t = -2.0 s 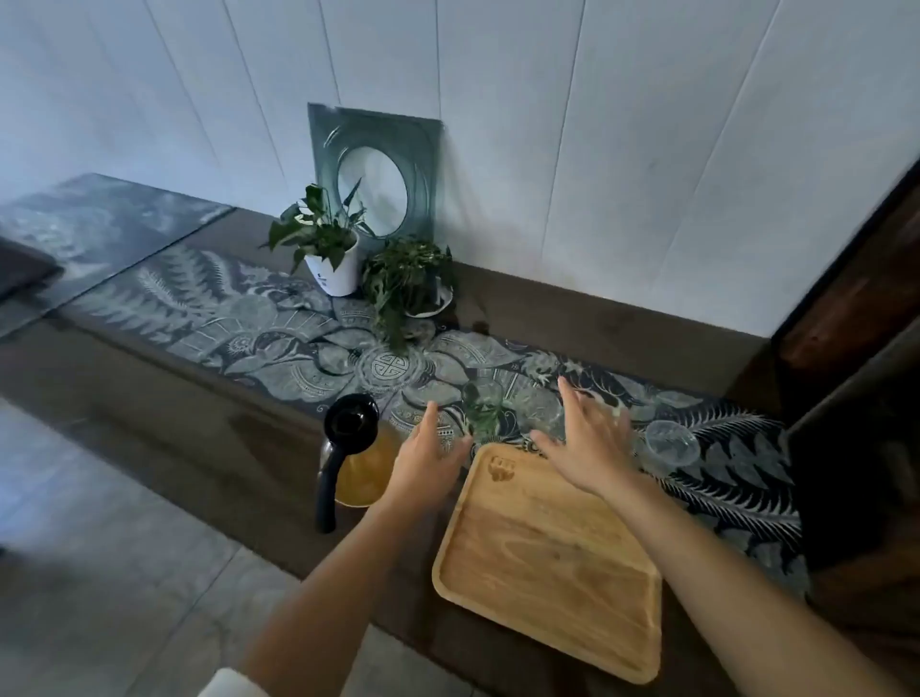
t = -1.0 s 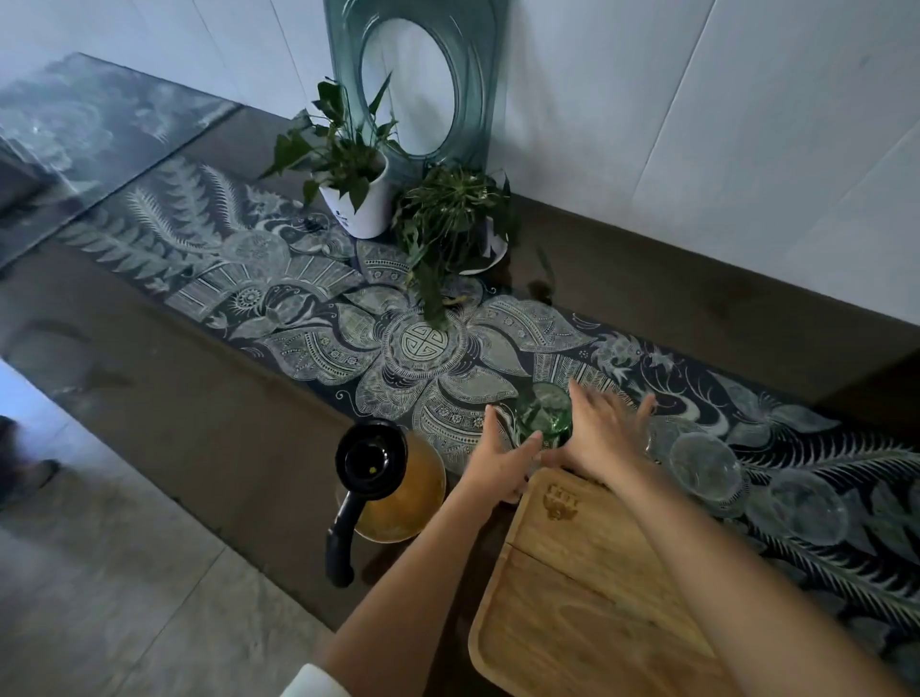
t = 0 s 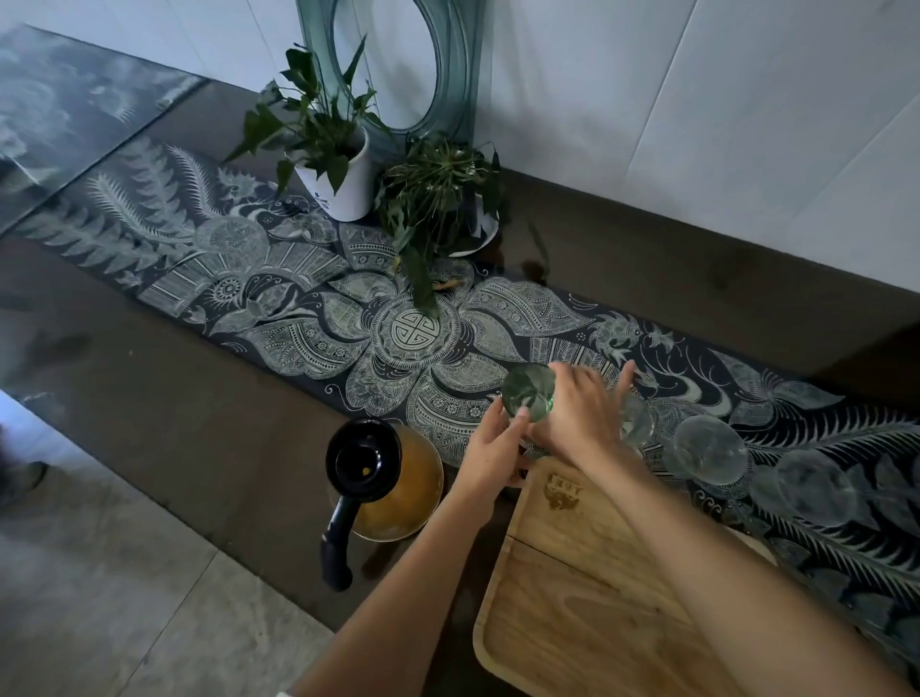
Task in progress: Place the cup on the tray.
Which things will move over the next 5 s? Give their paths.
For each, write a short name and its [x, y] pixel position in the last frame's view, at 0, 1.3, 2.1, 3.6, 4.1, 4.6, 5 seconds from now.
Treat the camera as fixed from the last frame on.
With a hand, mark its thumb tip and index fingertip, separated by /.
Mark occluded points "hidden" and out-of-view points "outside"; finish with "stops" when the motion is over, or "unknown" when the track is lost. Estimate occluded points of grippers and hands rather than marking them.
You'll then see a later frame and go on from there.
green glass cup: [529, 394] [568, 510] [574, 516] stops
clear glass cup: [632, 420] [632, 420] [632, 420] [725, 564] [721, 581] [727, 579] [731, 587]
left hand: [527, 408]/[529, 392] [539, 518]/[548, 503] [579, 409]/[585, 435] [708, 563]/[720, 561] [716, 584]/[716, 579] [722, 564]/[691, 538] [709, 460]/[678, 444]
right hand: [514, 419]/[554, 364] [536, 546]/[600, 496] [607, 452]/[661, 388] [688, 610]/[759, 547] [691, 618]/[760, 556] [727, 595]/[790, 541] [692, 499]/[760, 432]

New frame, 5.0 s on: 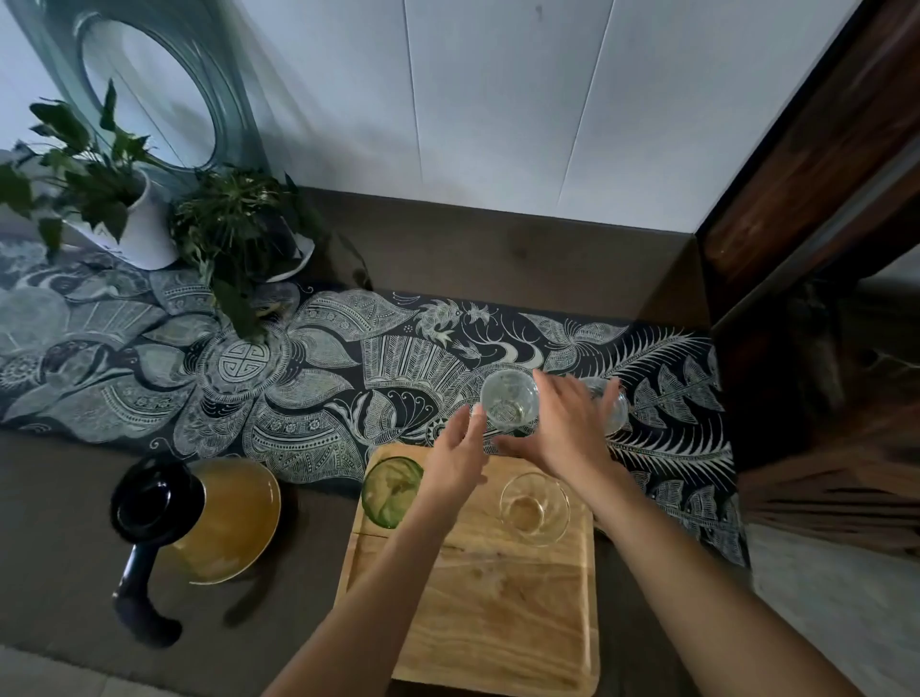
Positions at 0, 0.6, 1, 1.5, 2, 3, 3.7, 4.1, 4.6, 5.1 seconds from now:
clear plastic cup: [509, 400] [507, 395] [494, 389] [405, 501] [370, 609] [374, 618] hidden hidden [373, 611] [373, 611]
clear plastic cup: [609, 408] [609, 408] [609, 408] [609, 408] [609, 408] [609, 408] [609, 408] [596, 409] [624, 393] [557, 579]
left hand: [480, 404]/[471, 399] [491, 378]/[485, 384] [461, 386]/[467, 383] [338, 518]/[374, 495] [305, 616]/[342, 616] [304, 610]/[328, 630] [579, 390]/[559, 407] [590, 384]/[578, 407] [608, 395]/[607, 382] [509, 617]/[535, 591]
right hand: [486, 444]/[537, 371] [485, 428]/[528, 371] [460, 418]/[522, 355] [372, 557]/[437, 454] [336, 677]/[405, 578] outside/[397, 571] [588, 454]/[651, 386] [579, 447]/[610, 417] [603, 437]/[650, 387] [539, 655]/[587, 563]

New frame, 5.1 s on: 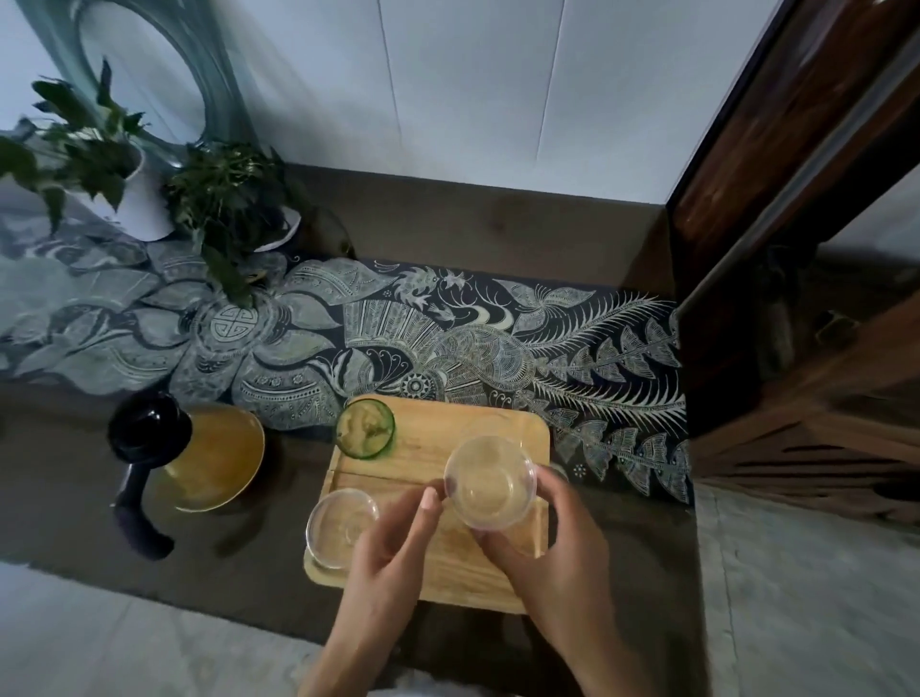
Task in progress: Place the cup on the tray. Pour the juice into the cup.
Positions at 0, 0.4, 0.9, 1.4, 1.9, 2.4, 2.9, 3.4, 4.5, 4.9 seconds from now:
clear plastic cup: [490, 483] [482, 525] [488, 543] stops
glass juice pitcher with black lid and handle: [185, 453] [185, 453] [185, 453] [185, 453] [185, 453] [172, 457] [121, 527] outside [370, 661] [379, 656]
left hand: [435, 498]/[464, 484] [446, 530]/[466, 527] [453, 549]/[472, 560] [314, 574]/[341, 552] [12, 523]/[30, 490] [9, 515]/[28, 498] outside [117, 560]/[147, 519] [291, 576]/[349, 502] [298, 575]/[353, 497]
right hand: [468, 539]/[517, 470] [467, 570]/[502, 518] [485, 595]/[512, 532] [508, 569]/[532, 528] [99, 489]/[127, 502] [112, 453]/[103, 503] [52, 523]/[88, 607] outside [324, 598]/outside [329, 571]/[377, 647]

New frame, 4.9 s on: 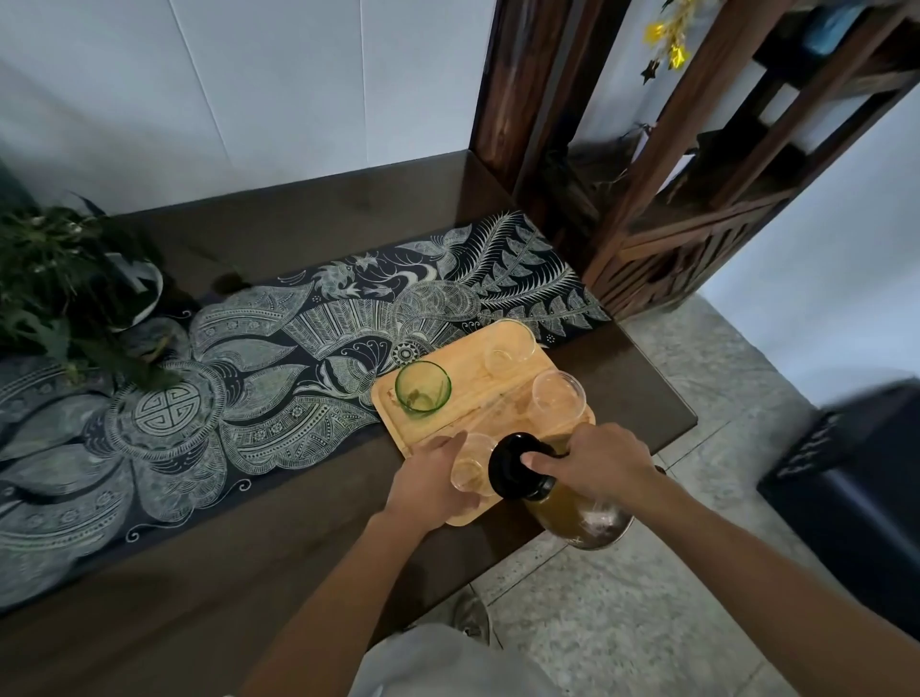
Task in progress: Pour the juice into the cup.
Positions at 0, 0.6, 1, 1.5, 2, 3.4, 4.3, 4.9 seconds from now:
glass juice pitcher with black lid and handle: [565, 496] [570, 484] [571, 482] [569, 481] [566, 475] [572, 472] [576, 471] [583, 469]
right hand: [522, 452]/[581, 466] [514, 446]/[566, 442] [510, 445]/[555, 432] [505, 446]/[550, 433] [496, 438]/[540, 425] [495, 433]/[542, 414] [493, 432]/[535, 409] [499, 432]/[542, 406]

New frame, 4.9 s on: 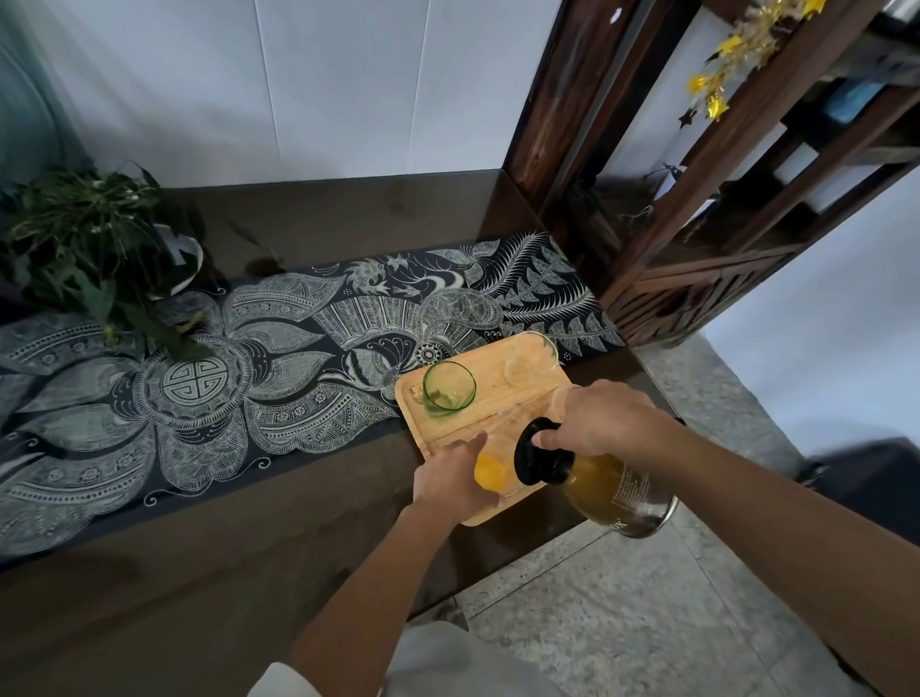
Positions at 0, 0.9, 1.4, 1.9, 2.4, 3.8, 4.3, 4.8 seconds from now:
glass juice pitcher with black lid and handle: [601, 480] [600, 480] [595, 482] [594, 477] [597, 477] [575, 498] [608, 511] [717, 432]
left hand: [498, 498]/[483, 428] [497, 499]/[482, 427] [497, 499]/[482, 428] [497, 498]/[481, 426] [499, 499]/[481, 426] [502, 500]/[479, 429] [510, 502]/[475, 421] [607, 431]/[561, 379]
right hand: [531, 434]/[570, 415] [532, 434]/[570, 411] [525, 437]/[569, 414] [522, 432]/[566, 412] [524, 434]/[569, 412] [527, 440]/[588, 457] [611, 457]/[666, 501] [695, 400]/[752, 415]

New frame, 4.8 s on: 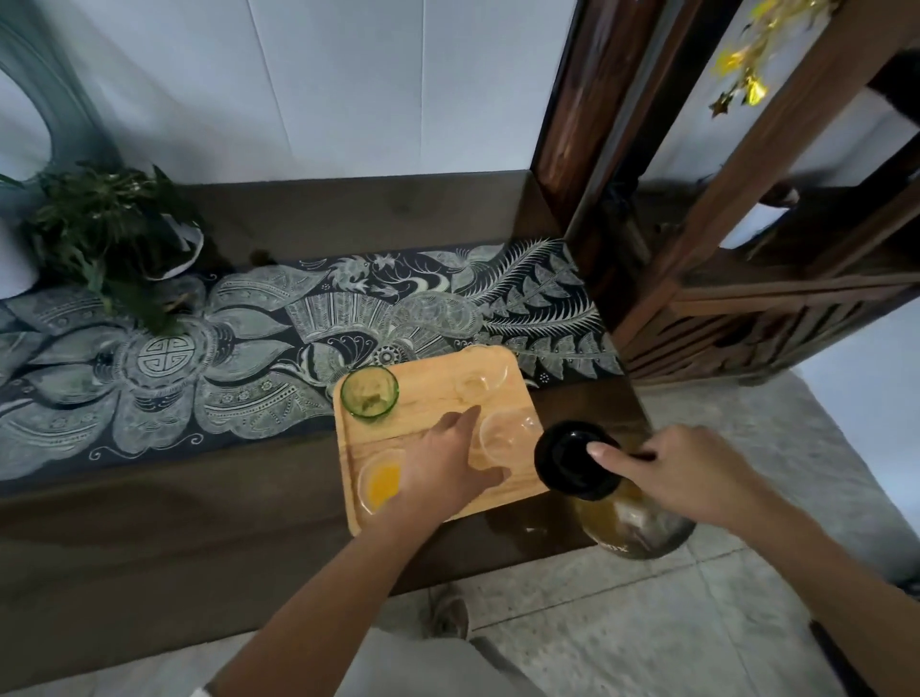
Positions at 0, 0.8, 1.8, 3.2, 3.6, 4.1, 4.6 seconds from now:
glass juice pitcher with black lid and handle: [615, 496] [601, 450] [596, 441] [590, 433] stops
right hand: [592, 450]/[670, 483] [545, 414]/[598, 411] [526, 415]/[566, 394] [519, 411]/[552, 380] [518, 409]/[553, 381] [515, 409]/[553, 383] [515, 408]/[549, 372]

